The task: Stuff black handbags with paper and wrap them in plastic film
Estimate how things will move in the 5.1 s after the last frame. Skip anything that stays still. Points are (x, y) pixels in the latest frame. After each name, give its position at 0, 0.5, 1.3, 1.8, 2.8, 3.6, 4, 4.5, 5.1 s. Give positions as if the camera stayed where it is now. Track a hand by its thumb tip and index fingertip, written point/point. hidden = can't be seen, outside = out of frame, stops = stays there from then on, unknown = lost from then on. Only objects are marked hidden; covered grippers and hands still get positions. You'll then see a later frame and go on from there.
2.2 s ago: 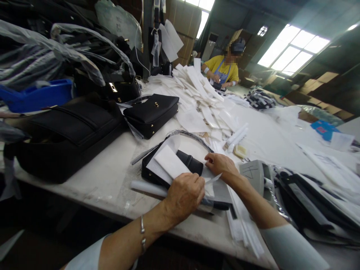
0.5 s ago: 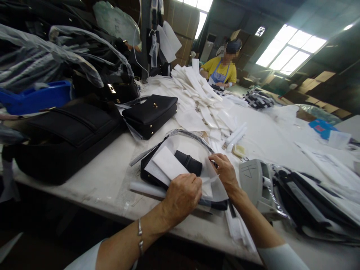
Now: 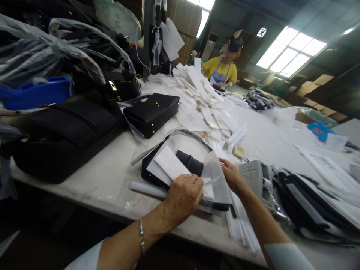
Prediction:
white foam pad: (175, 167) (176, 168) (176, 166) (176, 165) (178, 169) (178, 177) (179, 175) (180, 171) (181, 171)
thin white tissue sheet: (216, 178) (217, 180) (213, 181) (214, 178) (217, 179) (216, 178) (214, 175) (216, 180) (220, 188)
clear plastic film strip: (208, 182) (210, 182) (212, 179) (210, 186) (211, 203) hidden hidden (214, 216) (215, 216)
left hand: (200, 187)/(201, 191) (200, 186)/(200, 190) (201, 184)/(199, 189) (205, 201)/(200, 195) (197, 191)/(202, 193) (198, 190)/(201, 192) (199, 188)/(203, 190) (201, 191)/(203, 191) (200, 192)/(203, 193)
right hand: (215, 160)/(214, 158) (229, 150)/(226, 146) (224, 190)/(211, 168) (214, 176)/(214, 182) (224, 168)/(219, 158) (218, 165)/(216, 163) (209, 169)/(207, 171) (207, 173)/(202, 168) (207, 165)/(205, 166)

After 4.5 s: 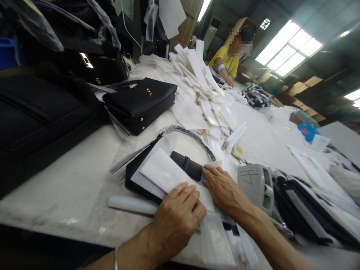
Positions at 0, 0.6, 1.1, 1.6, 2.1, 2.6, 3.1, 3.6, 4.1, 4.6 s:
black handbag with wrapped handle: (179, 184) (181, 185) (181, 184) (179, 183) (180, 185) (184, 190) (185, 181) (188, 180) (183, 183) (179, 184)
white foam pad: (174, 180) (176, 180) (176, 177) (175, 176) (175, 177) (180, 181) (174, 163) (175, 163) (179, 179) (178, 181)
thin white tissue sheet: (217, 191) (221, 200) (219, 196) (221, 186) (222, 191) (225, 198) (226, 170) (226, 165) (223, 189) (218, 188)
clear plastic film strip: (215, 238) (217, 239) (216, 231) (216, 221) (226, 244) outside outside outside stops
left hand: (200, 209)/(202, 206) (200, 209)/(201, 208) (200, 206)/(202, 204) (197, 205)/(199, 206) (194, 216)/(204, 208) (196, 214)/(206, 205) (192, 191)/(208, 177) (193, 186)/(209, 169) (197, 215)/(208, 206) (197, 218)/(205, 202)
right hand: (206, 179)/(200, 173) (205, 168)/(203, 170) (205, 169)/(203, 170) (212, 226)/(207, 208) (218, 220)/(212, 213) outside outside (187, 217)/(197, 189) (249, 260)/(232, 241) (202, 157)/(203, 149)

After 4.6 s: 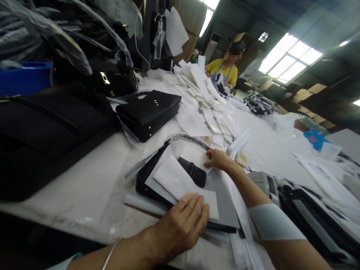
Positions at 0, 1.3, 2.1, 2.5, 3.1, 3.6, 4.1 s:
white foam pad: (182, 186) (179, 180) (185, 187) (184, 187) (184, 183) stops
thin white tissue sheet: (222, 195) (222, 188) (231, 199) (228, 193) (226, 195) (229, 195) (230, 194)
left hand: (202, 223)/(209, 208) (204, 230)/(211, 216) (205, 218)/(207, 220) (205, 218)/(206, 213) (201, 218)/(209, 213) (201, 217)/(209, 213) (202, 222)/(209, 215)
right hand: (205, 164)/(206, 156) (211, 208)/(215, 215) (228, 247)/(221, 248) (210, 219)/(206, 220) (215, 259)/(209, 256) (207, 245)/(205, 242) (216, 234)/(214, 234)

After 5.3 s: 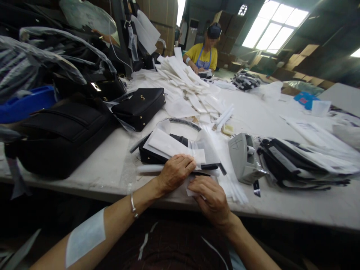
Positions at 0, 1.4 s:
clear plastic film strip: (192, 188) (189, 162)
right hand: (195, 191)/(188, 192) (196, 166)/(194, 168)

